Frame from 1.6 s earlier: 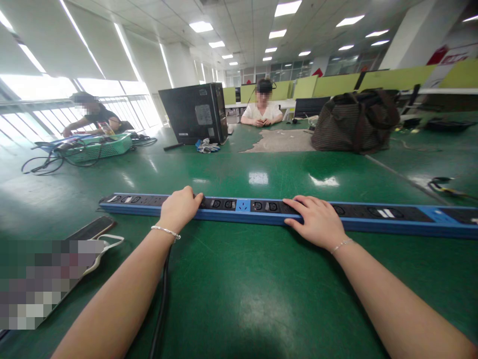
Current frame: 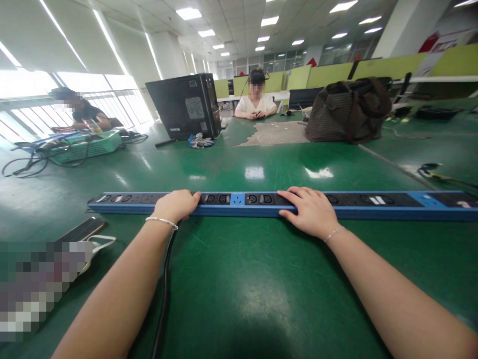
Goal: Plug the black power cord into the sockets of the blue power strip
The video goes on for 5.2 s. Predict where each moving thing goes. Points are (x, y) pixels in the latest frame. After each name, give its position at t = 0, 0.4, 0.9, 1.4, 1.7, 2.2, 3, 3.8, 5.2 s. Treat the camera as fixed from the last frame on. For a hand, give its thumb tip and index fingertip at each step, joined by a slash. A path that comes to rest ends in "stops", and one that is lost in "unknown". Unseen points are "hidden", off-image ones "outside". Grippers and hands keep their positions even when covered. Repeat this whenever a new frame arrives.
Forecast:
black power cord with plug: (166, 274) (164, 275) (165, 277) (168, 276) (167, 275) (149, 259) (229, 261) stops
left hand: (201, 193)/(192, 209) (200, 193)/(190, 204) (202, 192)/(191, 204) (201, 193)/(190, 203) (200, 194)/(190, 201) (167, 162)/(160, 179) (237, 191)/(228, 200) (239, 193)/(231, 201) (229, 206)/(230, 193)
right hand: (281, 210)/(279, 193) (280, 210)/(279, 193) (281, 209)/(279, 193) (281, 209)/(279, 193) (281, 209)/(278, 193) (281, 209)/(279, 193) (281, 210)/(280, 193) (280, 210)/(279, 193) (238, 202)/(237, 190)

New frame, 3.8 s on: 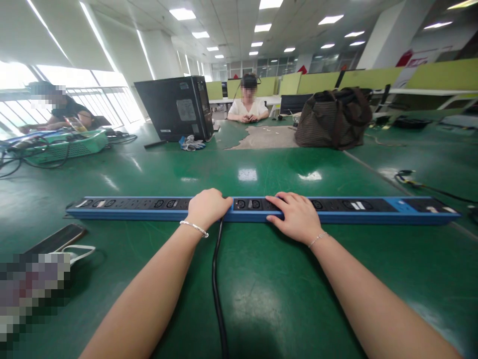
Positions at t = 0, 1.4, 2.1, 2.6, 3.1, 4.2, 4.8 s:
black power cord with plug: (214, 269) (215, 272) (219, 270) (220, 267) (235, 265) (279, 273) (279, 271)
left hand: (228, 198)/(220, 206) (218, 212)/(219, 198) (216, 213)/(221, 199) (217, 213)/(220, 199) (225, 214)/(220, 198) stops
right hand: (268, 216)/(268, 198) (226, 209)/(226, 196) (221, 204)/(222, 199) (222, 205)/(221, 198) (237, 189)/(232, 179) (270, 203)/(267, 198) (269, 203)/(266, 199)

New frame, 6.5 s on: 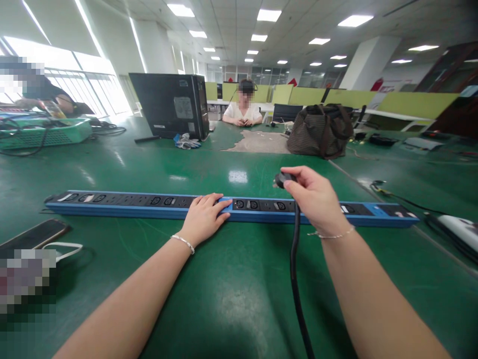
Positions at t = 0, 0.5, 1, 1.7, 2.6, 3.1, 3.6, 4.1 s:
black power cord with plug: (293, 259) (352, 264) (367, 282) (356, 285) (352, 284) (358, 285) (424, 297) (423, 296)
right hand: (283, 184)/(278, 175) (342, 176)/(338, 169) (331, 201)/(329, 201) (324, 204)/(323, 204) (324, 205)/(322, 202) (337, 199)/(334, 198) (390, 203)/(388, 204) (373, 204)/(371, 205)

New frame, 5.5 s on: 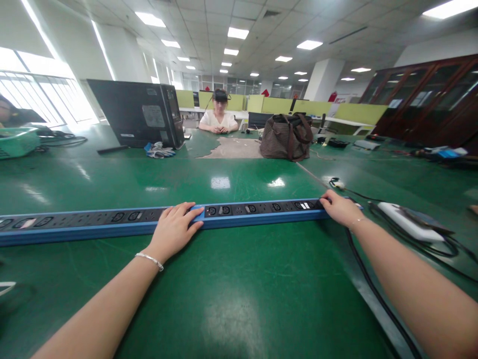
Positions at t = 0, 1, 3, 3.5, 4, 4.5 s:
black power cord with plug: (366, 275) (363, 277) (381, 277) (380, 273) (377, 271) (374, 268)
right hand: (321, 200)/(321, 201) (321, 200)/(324, 201) (353, 195)/(357, 196) (333, 198)/(337, 199) stops

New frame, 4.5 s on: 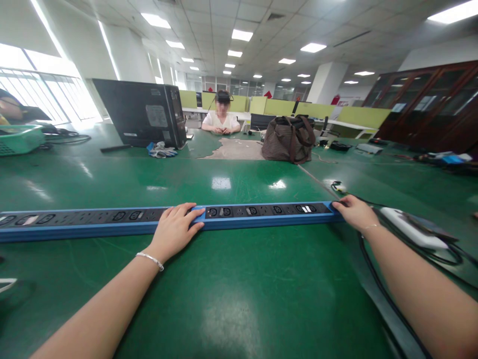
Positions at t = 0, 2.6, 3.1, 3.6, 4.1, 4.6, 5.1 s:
black power cord with plug: (376, 274) hidden hidden (400, 278) (382, 276) stops
left hand: (201, 222)/(203, 210) (203, 223)/(204, 210) (201, 222)/(203, 210) (201, 222)/(202, 210) (200, 222)/(202, 210) (183, 218)/(182, 207) (185, 217)/(184, 208)

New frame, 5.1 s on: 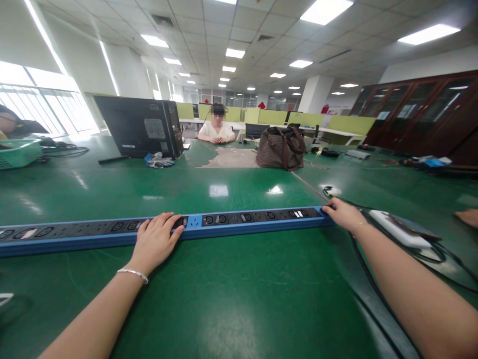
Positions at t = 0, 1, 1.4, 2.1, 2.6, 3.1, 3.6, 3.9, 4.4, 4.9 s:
black power cord with plug: (370, 277) (366, 277) (368, 279) (367, 280) (362, 277) (364, 279) (365, 280) (365, 283) stops
left hand: (182, 226)/(181, 217) (193, 229)/(193, 216) stops
right hand: (323, 207)/(327, 209) (322, 207)/(327, 209) (323, 207)/(327, 209) (325, 206)/(330, 208) (320, 200)/(323, 205) (315, 203)/(319, 207) (316, 203)/(320, 207) (316, 203)/(320, 208) (312, 206)/(318, 209) (312, 206)/(317, 210)

